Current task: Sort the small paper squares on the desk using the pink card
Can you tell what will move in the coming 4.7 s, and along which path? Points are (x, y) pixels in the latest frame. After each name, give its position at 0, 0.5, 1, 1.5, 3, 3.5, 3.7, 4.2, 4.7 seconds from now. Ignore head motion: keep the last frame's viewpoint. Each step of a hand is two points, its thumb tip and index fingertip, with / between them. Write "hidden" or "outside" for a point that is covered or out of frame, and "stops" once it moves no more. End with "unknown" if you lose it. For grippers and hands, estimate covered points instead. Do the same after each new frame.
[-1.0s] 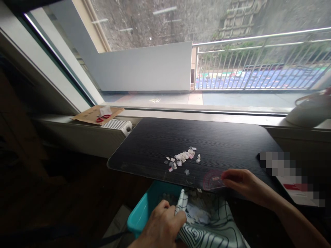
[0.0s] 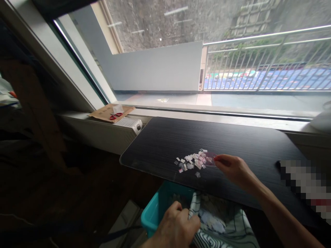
translucent pink card: (206, 161) (194, 161) (185, 164) (187, 167) (184, 168) (177, 179) (186, 164) (205, 158) (201, 164)
teal bin with patterned liner: (195, 218) (196, 217) (193, 218) (193, 218) (189, 218) (190, 218) (188, 217) (189, 214) (190, 214)
pile of small paper squares: (193, 161) (191, 163) (190, 162) (191, 162) (192, 162) (194, 161) (192, 160) (197, 156) (196, 158)
left hand: outside/(191, 231) outside/(192, 230) outside/(191, 231) outside/(189, 233) (193, 247)/(184, 235) (190, 239)/(185, 233) (185, 232)/(183, 233) (185, 229)/(183, 233) (188, 229)/(184, 231)
right hand: (212, 162)/(210, 162) (203, 162)/(201, 163) (195, 165)/(194, 168) (197, 168)/(195, 171) (193, 170)/(190, 170) (186, 178)/(182, 181) (195, 166)/(193, 167) (215, 162)/(213, 162) (209, 170)/(206, 171)

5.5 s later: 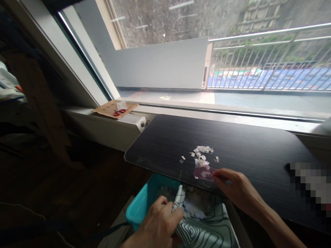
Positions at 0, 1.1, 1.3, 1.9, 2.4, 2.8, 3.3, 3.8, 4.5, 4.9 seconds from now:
translucent pink card: (205, 173) (195, 158) (205, 182) (221, 172) (217, 162) (218, 160) (226, 161) (223, 174) (215, 174) (218, 172)
teal bin with patterned liner: (180, 211) (173, 209) (176, 210) (202, 221) (207, 218) stops
left hand: (178, 237)/(177, 225) (168, 234)/(171, 223) (172, 236)/(174, 224) (198, 229)/(195, 233) (200, 228)/(201, 233) (201, 228)/(204, 234) (203, 223)/(203, 231) (206, 226)/(203, 231) (206, 233)/(205, 230) (205, 232)/(203, 231)
right hand: (217, 177)/(213, 179) (204, 163)/(203, 168) (217, 186)/(214, 190) (231, 178)/(227, 177) (227, 167)/(222, 169) (228, 165)/(223, 168) (235, 166)/(229, 167) (234, 181)/(229, 181) (227, 180)/(223, 181) (228, 179)/(225, 179)

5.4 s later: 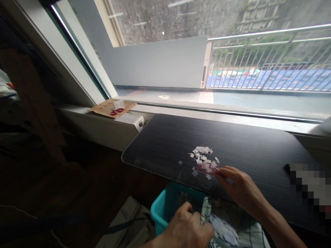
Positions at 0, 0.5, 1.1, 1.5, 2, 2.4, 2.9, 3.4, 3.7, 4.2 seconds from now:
translucent pink card: (206, 169) (204, 178) (206, 173) (198, 184) (212, 156) (215, 169) (215, 174) (219, 168) (223, 169) (221, 172)
teal bin with patterned liner: (206, 219) (203, 221) (202, 221) (203, 222) (190, 215) (196, 217) (198, 219) (198, 219) stops
left hand: (203, 236)/(200, 233) (201, 236)/(200, 234) outside/(199, 235) outside/(199, 236) (188, 233)/(185, 231) (193, 231)/(191, 231) (194, 237)/(191, 232) outside/(192, 235) outside/(193, 234) outside/(194, 235)
right hand: (217, 175)/(215, 178) (214, 183)/(211, 187) (217, 178)/(214, 180) (208, 186)/(206, 191) (219, 162)/(215, 162) (228, 173)/(223, 173) (225, 179)/(220, 180) (232, 174)/(228, 175) (233, 174)/(229, 175) (230, 176)/(227, 178)

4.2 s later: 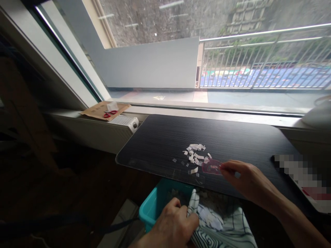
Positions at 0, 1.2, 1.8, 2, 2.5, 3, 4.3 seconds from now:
translucent pink card: (212, 167) (227, 186) (206, 176) (207, 174) (217, 159) (219, 159) (209, 174)
left hand: (192, 247)/(188, 229) outside/(191, 230) outside/(196, 234) outside/(195, 234) (195, 230)/(192, 231) (191, 223)/(191, 230) (195, 228)/(195, 230)
right hand: (220, 169)/(217, 172) (240, 187)/(236, 191) (218, 178)/(214, 181) (218, 179)/(214, 181) (225, 165)/(221, 166) (230, 164)/(227, 166) (221, 178)/(218, 180)

